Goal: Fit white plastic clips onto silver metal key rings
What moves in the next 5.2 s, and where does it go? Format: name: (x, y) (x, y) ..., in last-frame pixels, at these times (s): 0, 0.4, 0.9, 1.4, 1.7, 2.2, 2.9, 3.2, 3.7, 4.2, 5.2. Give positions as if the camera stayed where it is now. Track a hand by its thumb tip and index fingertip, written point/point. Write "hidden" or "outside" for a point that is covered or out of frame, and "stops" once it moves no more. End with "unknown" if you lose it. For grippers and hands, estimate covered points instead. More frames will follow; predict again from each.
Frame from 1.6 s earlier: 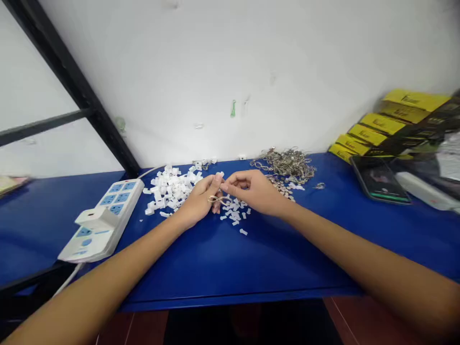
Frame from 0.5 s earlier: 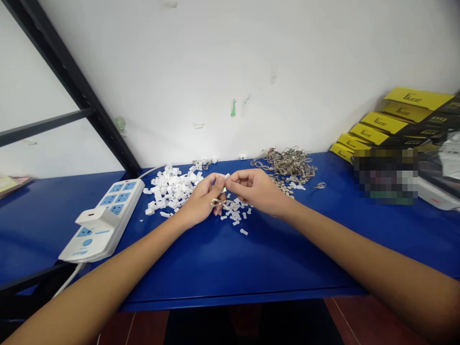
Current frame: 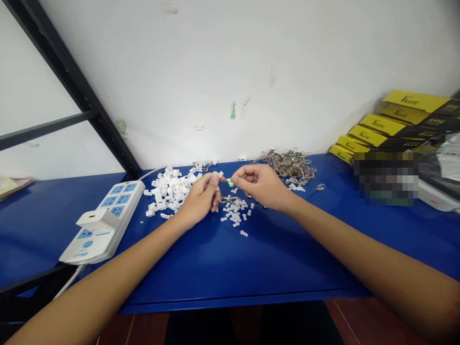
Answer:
silver figure-eight key ring: (225, 199) hidden hidden hidden hidden (202, 166) (219, 166) (222, 157) (225, 161) (224, 174) (222, 175)
white plastic clip: (230, 182) hidden hidden hidden hidden hidden hidden (232, 154) (239, 152) (245, 161) (243, 175)
left hand: (221, 172)/(225, 183) (206, 163)/(210, 177) (211, 172)/(199, 175) (202, 171)/(194, 174) (202, 175)/(198, 175) (204, 178)/(196, 182) (223, 193)/(220, 194) (223, 195)/(224, 190) (224, 193)/(224, 183) (225, 187)/(216, 189) (221, 183)/(219, 182)
right hand: (230, 180)/(235, 186) (284, 147)/(284, 149) (298, 150)/(300, 153) (292, 144)/(292, 145) (232, 164)/(233, 167) (217, 164)/(213, 162) (224, 159)/(226, 165) (232, 151)/(228, 155) (236, 147)/(233, 153) (240, 157)/(243, 165) (235, 164)/(241, 177)

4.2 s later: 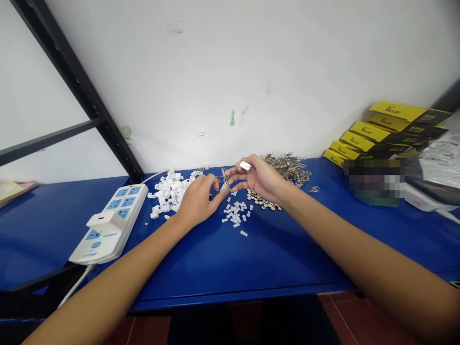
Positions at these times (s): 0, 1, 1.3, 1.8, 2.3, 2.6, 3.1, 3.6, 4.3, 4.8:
white plastic clip: (245, 166) (243, 178) (245, 177) (247, 175) (249, 172) (249, 174) (247, 175) (246, 176) stops
left hand: (227, 190)/(218, 191) (222, 186)/(221, 185) (221, 184)/(220, 184) (222, 182)/(220, 187) (223, 184)/(224, 173) (228, 188)/(229, 187) (228, 190)/(224, 195) (225, 187)/(222, 192) stops
right hand: (240, 162)/(243, 170) (235, 168)/(241, 180) (235, 173)/(243, 186) (232, 178)/(242, 189) (234, 172)/(236, 182) (232, 174)/(238, 184) (231, 176)/(242, 185) (229, 185)/(230, 189) (228, 182)/(236, 187) (231, 185)/(235, 187)

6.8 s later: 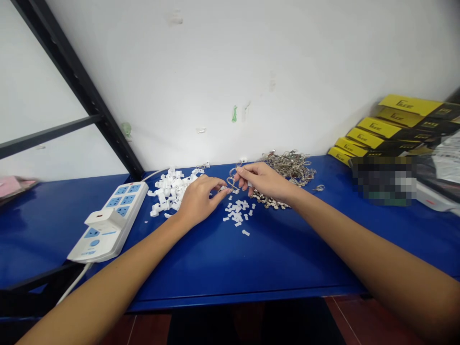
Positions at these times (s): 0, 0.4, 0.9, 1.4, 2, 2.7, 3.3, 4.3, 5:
silver figure-eight key ring: (232, 181) (229, 186) (228, 182) (229, 186) (231, 185) (233, 160) (228, 160) hidden (218, 172)
white plastic clip: hidden hidden hidden (247, 182) (241, 179) (235, 175) (228, 179) (225, 178) (227, 183)
left hand: (229, 190)/(227, 188) (224, 189)/(221, 190) (225, 186)/(223, 183) (224, 186)/(224, 185) (224, 189)/(224, 188) (227, 192)/(224, 190) (231, 182)/(226, 182) (226, 179)/(228, 174) (230, 178)/(231, 187)
right hand: (235, 168)/(236, 184) (234, 173)/(235, 178) (237, 178)/(233, 172) (240, 176)/(236, 169) (237, 175)/(233, 172) (234, 179)/(228, 167) (229, 183)/(218, 169) (231, 178)/(225, 179) (233, 180)/(234, 183)

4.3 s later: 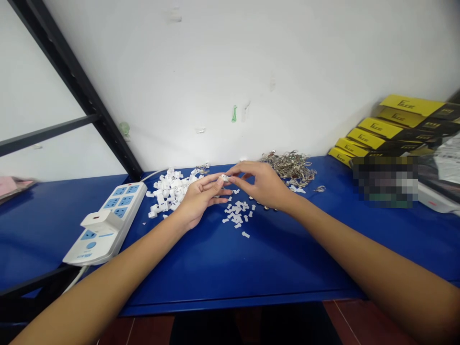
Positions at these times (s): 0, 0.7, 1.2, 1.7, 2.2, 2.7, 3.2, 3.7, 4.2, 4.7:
silver figure-eight key ring: hidden (217, 173) (217, 173) (219, 174) (217, 173) (221, 174) (212, 168) (219, 168) (216, 195) (220, 201)
left hand: (226, 179)/(228, 175) (230, 179)/(230, 188) (228, 179)/(229, 188) (226, 177)/(231, 188) (227, 178)/(230, 186) (227, 179)/(232, 187) (228, 183)/(228, 182) (230, 189)/(229, 183) (226, 176)/(228, 182) (225, 180)/(227, 180)
right hand: (231, 178)/(224, 179) (233, 181)/(233, 184) (233, 180)/(234, 183) (229, 182)/(231, 184) (233, 177)/(235, 181) (228, 180)/(234, 182) (238, 208)/(242, 208) (225, 187)/(224, 188) (226, 185)/(221, 179) (233, 185)/(222, 184)

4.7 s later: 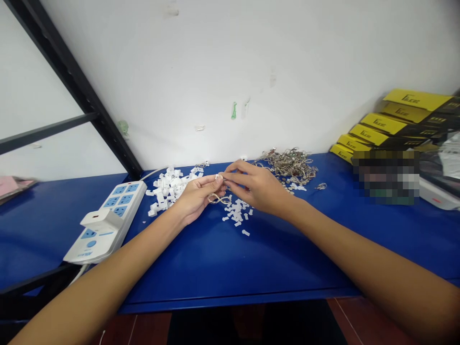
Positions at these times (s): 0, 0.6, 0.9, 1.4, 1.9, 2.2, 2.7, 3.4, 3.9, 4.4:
silver figure-eight key ring: (219, 199) (230, 195) (230, 194) (225, 194) (224, 195) (228, 193) (226, 190) (230, 186) (231, 190) (229, 192)
left hand: (224, 178)/(227, 178) (229, 180)/(232, 188) (225, 177)/(230, 184) (224, 178)/(227, 187) (225, 180)/(228, 188) (225, 179)/(229, 188) (223, 179)/(228, 186) (225, 181)/(228, 190) stops

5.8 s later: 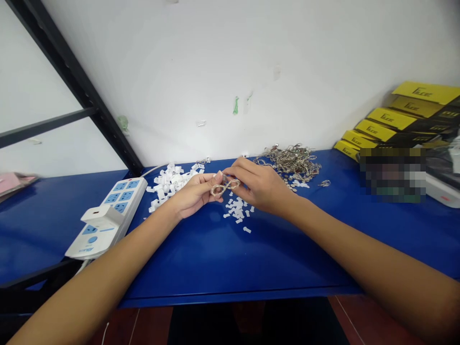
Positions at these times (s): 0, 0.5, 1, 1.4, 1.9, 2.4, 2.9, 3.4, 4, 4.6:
silver figure-eight key ring: (225, 188) (231, 192) (230, 196) (229, 198) (229, 195) (232, 199) (229, 189) (229, 192) (229, 194) (243, 193)
left hand: (224, 173)/(226, 189) (226, 180)/(230, 190) (227, 181)/(229, 190) (225, 181)/(229, 189) (227, 181)/(230, 191) (227, 184)/(230, 192) (226, 180)/(230, 177) (229, 179)/(232, 170) (229, 178)/(228, 175) (233, 177)/(237, 189)
right hand: (231, 179)/(225, 177) (229, 180)/(227, 179) (230, 179)/(228, 179) (231, 181)/(225, 179) (230, 178)/(229, 179) (231, 182)/(226, 179) (235, 173)/(228, 172) (228, 188)/(228, 196) (235, 180)/(231, 176) (238, 181)/(234, 181)

